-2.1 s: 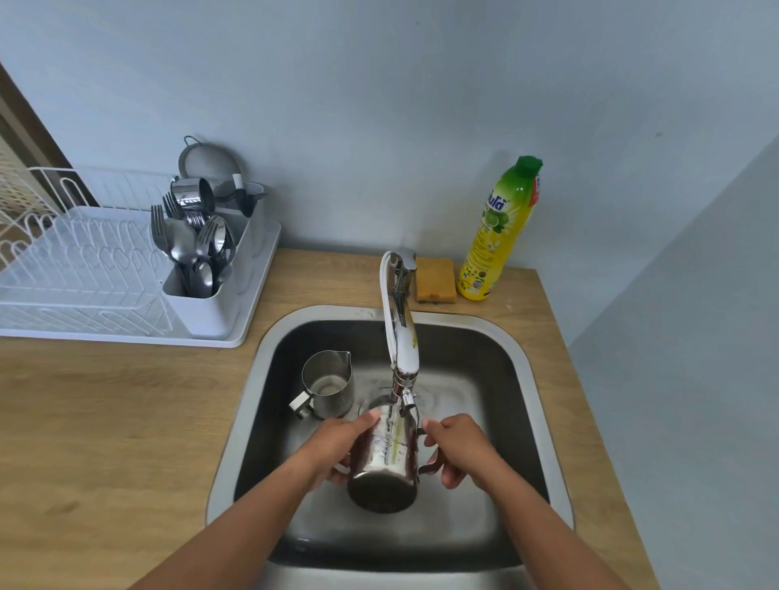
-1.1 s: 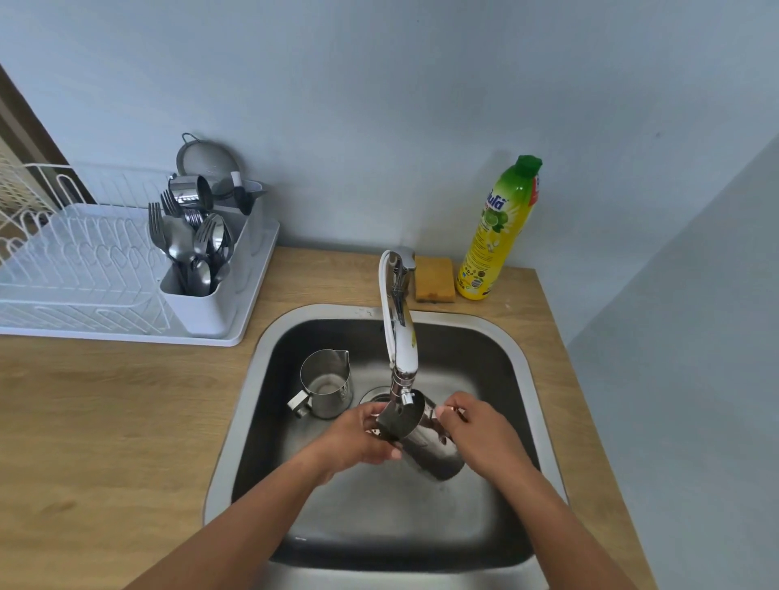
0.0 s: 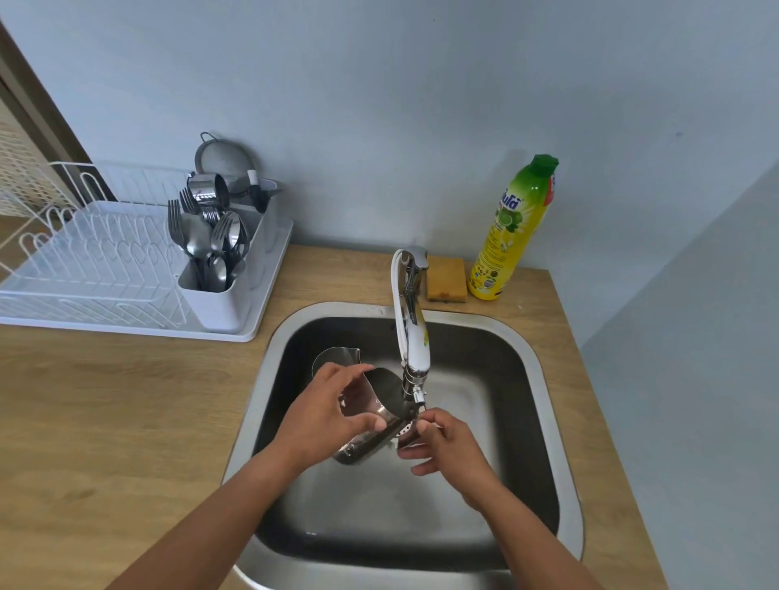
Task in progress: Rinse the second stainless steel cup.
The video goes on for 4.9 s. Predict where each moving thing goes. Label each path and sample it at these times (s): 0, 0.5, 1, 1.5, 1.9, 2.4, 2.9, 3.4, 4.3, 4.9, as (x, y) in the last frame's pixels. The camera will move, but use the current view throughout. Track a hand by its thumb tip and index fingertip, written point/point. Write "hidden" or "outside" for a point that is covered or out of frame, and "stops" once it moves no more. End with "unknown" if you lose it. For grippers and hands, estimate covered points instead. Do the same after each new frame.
large stainless steel cup: (371, 415) (402, 464) (429, 426) (402, 392) (383, 396) (383, 459) (428, 438) (405, 398) (399, 436) (389, 468)
left hand: (385, 421)/(374, 362) (394, 446)/(385, 435) (407, 459)/(400, 408) (400, 416)/(384, 360) (389, 422)/(374, 363) (396, 429)/(366, 405) (406, 463)/(391, 420) (401, 426)/(386, 372) (396, 441)/(378, 400) (391, 417)/(372, 423)
right hand: (420, 424)/(410, 430) (441, 423)/(440, 433) (460, 414)/(459, 415) (444, 404)/(438, 404) (420, 412)/(409, 414) (426, 429)/(422, 444) (454, 412)/(458, 424) (444, 411)/(439, 421) (442, 425)/(436, 433) (435, 435)/(433, 459)

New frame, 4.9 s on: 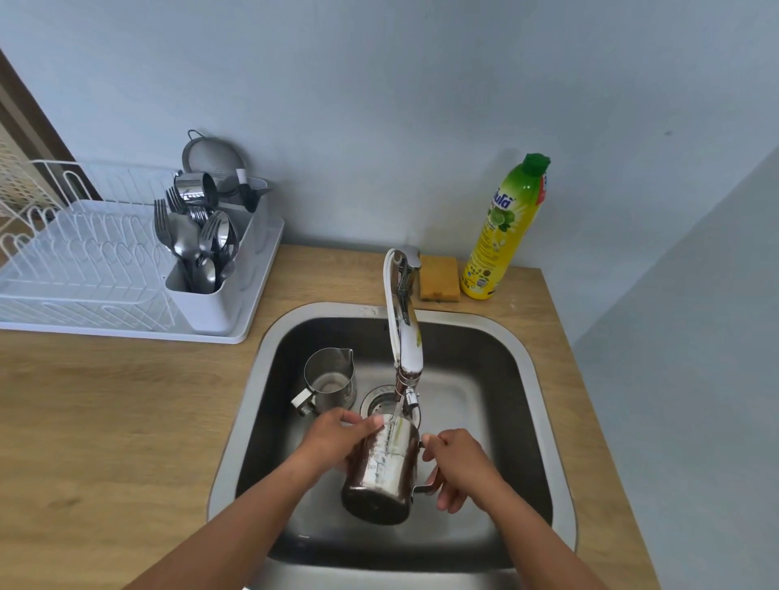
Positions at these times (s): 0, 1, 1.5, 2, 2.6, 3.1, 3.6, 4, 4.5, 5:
large stainless steel cup: (382, 470) (421, 451) (401, 399) (373, 401) (396, 465) (417, 423) (386, 434) (393, 431) (394, 424) (393, 436)
left hand: (384, 418)/(365, 424) (398, 460)/(391, 423) (395, 426)/(385, 371) (379, 426)/(363, 365) (390, 444)/(377, 429) (398, 459)/(384, 406) (399, 431)/(370, 385) (394, 443)/(369, 397) (391, 434)/(371, 392) (393, 438)/(373, 389)
right hand: (429, 435)/(427, 460) (436, 410)/(437, 421) (434, 414)/(432, 417) (418, 422)/(407, 423) (434, 421)/(428, 430) (446, 416)/(441, 418) (434, 418)/(425, 426) (439, 415)/(431, 422) stops

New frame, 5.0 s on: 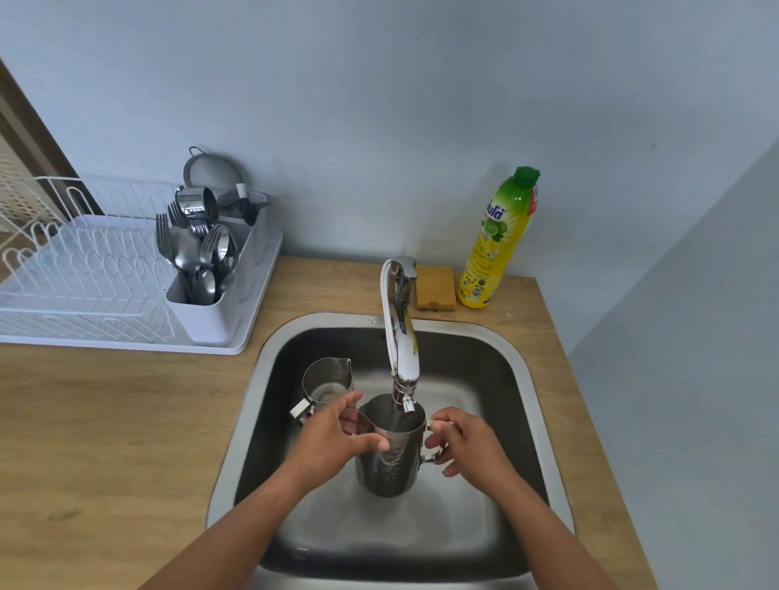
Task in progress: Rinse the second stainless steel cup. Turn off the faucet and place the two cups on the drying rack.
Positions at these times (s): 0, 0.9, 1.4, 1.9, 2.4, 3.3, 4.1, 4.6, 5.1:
large stainless steel cup: (391, 445) (390, 446) (392, 438) (385, 434) (382, 437) (390, 469) (431, 464) (452, 443) (451, 462)
small stainless steel cup: (327, 384) (327, 384) (327, 384) (327, 384) (327, 384) (327, 384) (332, 440) (333, 428) (341, 465)
left hand: (391, 447)/(371, 398) (394, 428)/(388, 439) (384, 400)/(394, 439) (371, 396)/(391, 445) (367, 400)/(384, 448) (348, 434)/(334, 433) (333, 422)/(334, 435) (324, 462)/(341, 457) (316, 501)/(331, 491)
right hand: (439, 423)/(429, 431) (427, 402)/(426, 424) (404, 281)/(416, 244) (401, 295)/(405, 267) (406, 306)/(412, 279) (437, 448)/(425, 458) (461, 463)/(440, 462) (447, 503)/(445, 485) (463, 531)/(453, 503)

